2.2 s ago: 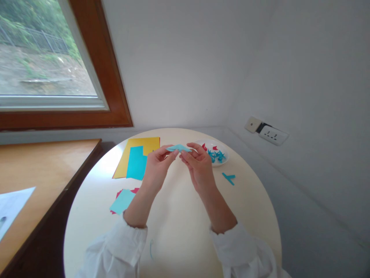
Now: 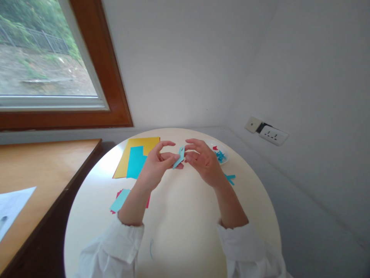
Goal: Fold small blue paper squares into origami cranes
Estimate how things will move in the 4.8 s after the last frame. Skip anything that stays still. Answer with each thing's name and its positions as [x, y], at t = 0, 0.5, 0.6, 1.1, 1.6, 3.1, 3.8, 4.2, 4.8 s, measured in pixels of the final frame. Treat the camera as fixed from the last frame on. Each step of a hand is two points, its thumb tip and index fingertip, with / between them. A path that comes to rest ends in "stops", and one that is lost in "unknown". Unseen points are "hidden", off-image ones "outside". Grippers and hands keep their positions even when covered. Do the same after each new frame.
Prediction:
light blue folded origami paper: [180, 157] [184, 156] [184, 153] [183, 149] [182, 149] [179, 149] stops
left hand: [181, 154]/[176, 146] [181, 155]/[178, 147] [183, 157]/[180, 149] [184, 152]/[179, 151] [181, 151]/[180, 153] [178, 151]/[177, 153] stops
right hand: [187, 157]/[186, 142] [189, 156]/[187, 154] [190, 155]/[188, 152] [187, 154]/[185, 149] [186, 152]/[184, 151] [181, 150]/[182, 151] [178, 153]/[192, 150] [181, 151]/[192, 146] [206, 140]/[214, 140]

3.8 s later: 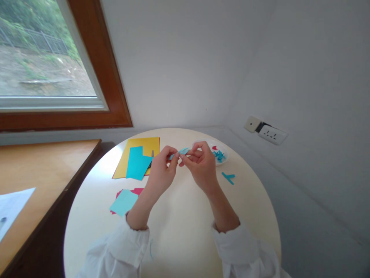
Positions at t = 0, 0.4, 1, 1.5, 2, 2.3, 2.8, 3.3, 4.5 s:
left hand: [179, 154]/[178, 157] [179, 153]/[177, 158] [181, 150]/[178, 157] [181, 148]/[177, 149] [181, 149]/[178, 149] [182, 151]/[179, 150] [179, 151]/[177, 152] [183, 150]/[178, 152] [185, 152]/[181, 151]
right hand: [179, 155]/[194, 151] [182, 153]/[194, 148] [207, 142]/[215, 142] [181, 152]/[182, 153] [182, 152]/[182, 150] [181, 152]/[182, 149] [180, 153]/[182, 149] [184, 151]/[182, 150] [185, 151]/[183, 152]

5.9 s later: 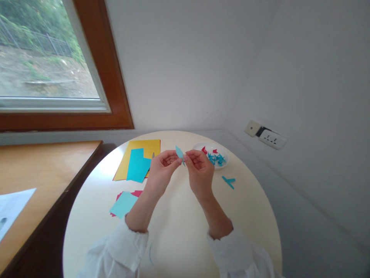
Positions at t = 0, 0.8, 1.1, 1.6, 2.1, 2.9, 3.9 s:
light blue folded origami paper: [180, 154] [180, 158] [180, 158] [183, 162] [176, 159] [172, 175] [182, 197]
left hand: [186, 159]/[183, 154] [185, 158]/[182, 162] [185, 158]/[181, 163] [188, 162]/[183, 167] [181, 158]/[175, 165] [179, 174]/[169, 182] [185, 197]/[180, 191]
right hand: [184, 155]/[186, 154] [180, 165]/[181, 170] [183, 166]/[180, 167] [183, 170]/[185, 176] [188, 183]/[189, 189] [192, 201]/[191, 208] [186, 197]/[186, 195]

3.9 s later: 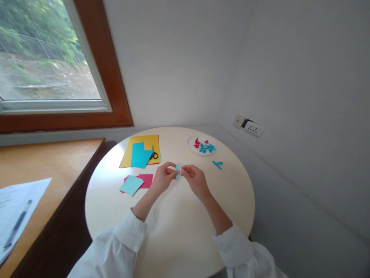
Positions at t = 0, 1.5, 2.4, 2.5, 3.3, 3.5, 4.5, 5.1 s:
left hand: [181, 171]/[176, 169] [181, 180]/[180, 179] [180, 179]/[175, 179] [181, 179]/[175, 180] [180, 179]/[180, 178] [181, 179]/[181, 177] [180, 177]/[178, 179] [181, 180]/[179, 180]
right hand: [182, 171]/[181, 170] [182, 180]/[181, 179] [180, 179]/[179, 179] [180, 179]/[180, 179] [183, 177]/[181, 178] stops

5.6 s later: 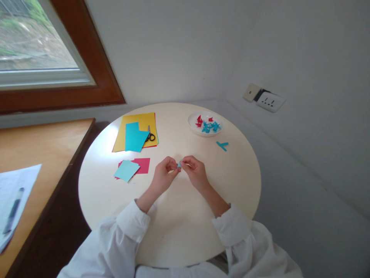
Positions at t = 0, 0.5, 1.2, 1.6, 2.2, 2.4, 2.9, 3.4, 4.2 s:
left hand: [181, 168]/[176, 167] [180, 171]/[175, 170] [174, 166]/[174, 171] [174, 166]/[175, 171] [174, 166]/[174, 171] [174, 166]/[174, 171] [173, 166]/[174, 170] [174, 166]/[175, 167] [179, 165]/[180, 160]
right hand: [181, 163]/[181, 165] [193, 154]/[193, 156] [180, 166]/[179, 166] [181, 165]/[180, 166] [183, 165]/[181, 167] [182, 166]/[180, 167] [181, 165]/[180, 166] [180, 164]/[180, 165] [184, 164]/[181, 167]

